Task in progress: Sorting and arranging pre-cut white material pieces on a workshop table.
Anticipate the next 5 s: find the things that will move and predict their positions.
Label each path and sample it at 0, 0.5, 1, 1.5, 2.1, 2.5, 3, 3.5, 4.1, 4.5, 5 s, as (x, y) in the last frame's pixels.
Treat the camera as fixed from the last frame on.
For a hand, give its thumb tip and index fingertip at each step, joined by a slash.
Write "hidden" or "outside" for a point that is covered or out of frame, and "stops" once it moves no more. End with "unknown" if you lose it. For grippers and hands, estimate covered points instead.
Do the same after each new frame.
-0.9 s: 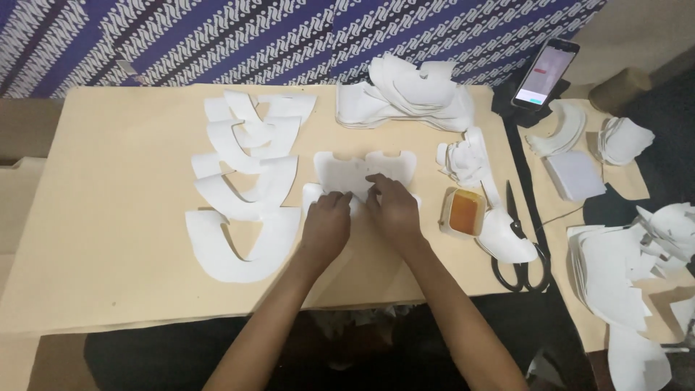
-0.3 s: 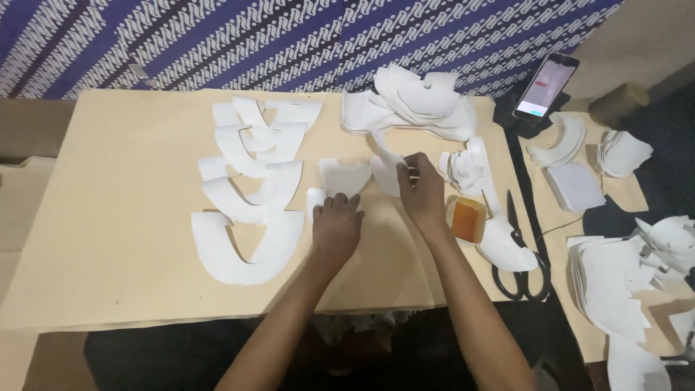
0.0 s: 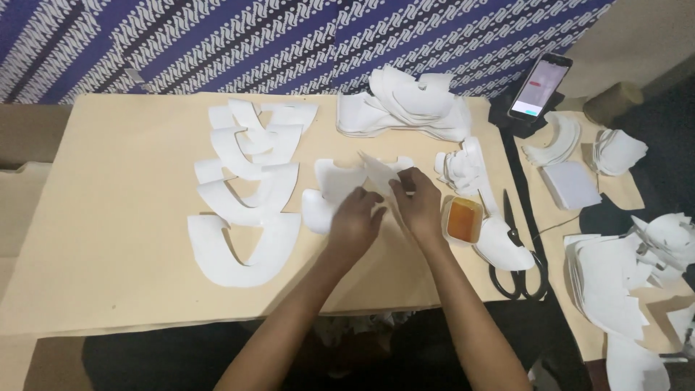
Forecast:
white heart-shaped piece: (381, 176) (386, 173) (418, 197) (396, 241) (447, 272) (387, 248) (367, 265) stops
white heart-shaped piece: hidden (396, 216) (370, 227) (335, 242) (379, 192) stops
white U-shaped piece: (243, 275) (243, 275) (243, 275) (243, 275) (243, 275) (237, 270) (169, 215) (313, 325) (438, 374) (469, 327) (414, 314)
white U-shaped piece: hidden hidden hidden hidden hidden hidden (237, 277) (216, 282) (233, 255) (210, 244) (210, 244)
left hand: (381, 209)/(379, 200) (382, 219)/(380, 215) (389, 212)/(365, 216) (339, 254)/(318, 242) (397, 235)/(368, 228) (288, 274)/(263, 248) (154, 249)/(181, 250) (273, 316)/(294, 270) (213, 267)/(228, 248) (250, 254)/(256, 218) (335, 281)/(350, 305)
right hand: (393, 181)/(400, 175) (410, 180)/(414, 175) (449, 206)/(464, 190) (413, 254)/(418, 228) (462, 292)/(470, 273) (397, 278)/(397, 268) (368, 292)/(381, 272) (340, 289)/(335, 274) (470, 322)/(456, 276) (492, 297)/(508, 277) (439, 281)/(453, 246)

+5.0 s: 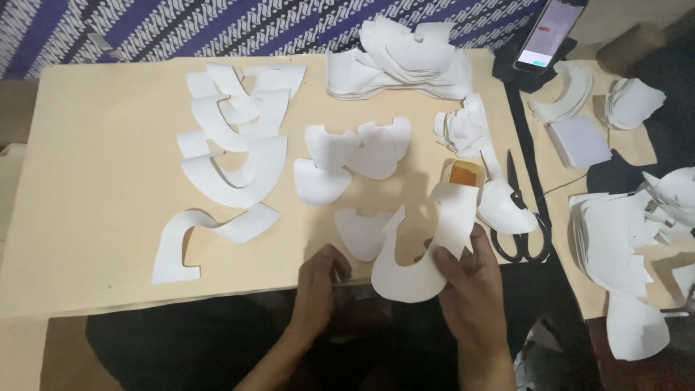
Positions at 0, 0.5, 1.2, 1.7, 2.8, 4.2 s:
white U-shaped piece: (410, 282) (369, 274) (365, 267) (361, 262) (359, 261) (354, 256)
left hand: (327, 252)/(344, 276) (356, 257)/(341, 227) (356, 252)/(339, 235) (350, 246)/(332, 232) (349, 251)/(330, 254) (380, 286)/(373, 255)
right hand: (436, 247)/(451, 209) (392, 251)/(408, 229) (372, 257)/(381, 233) (373, 256)/(384, 245) (379, 254)/(390, 245) (390, 251)/(394, 239)

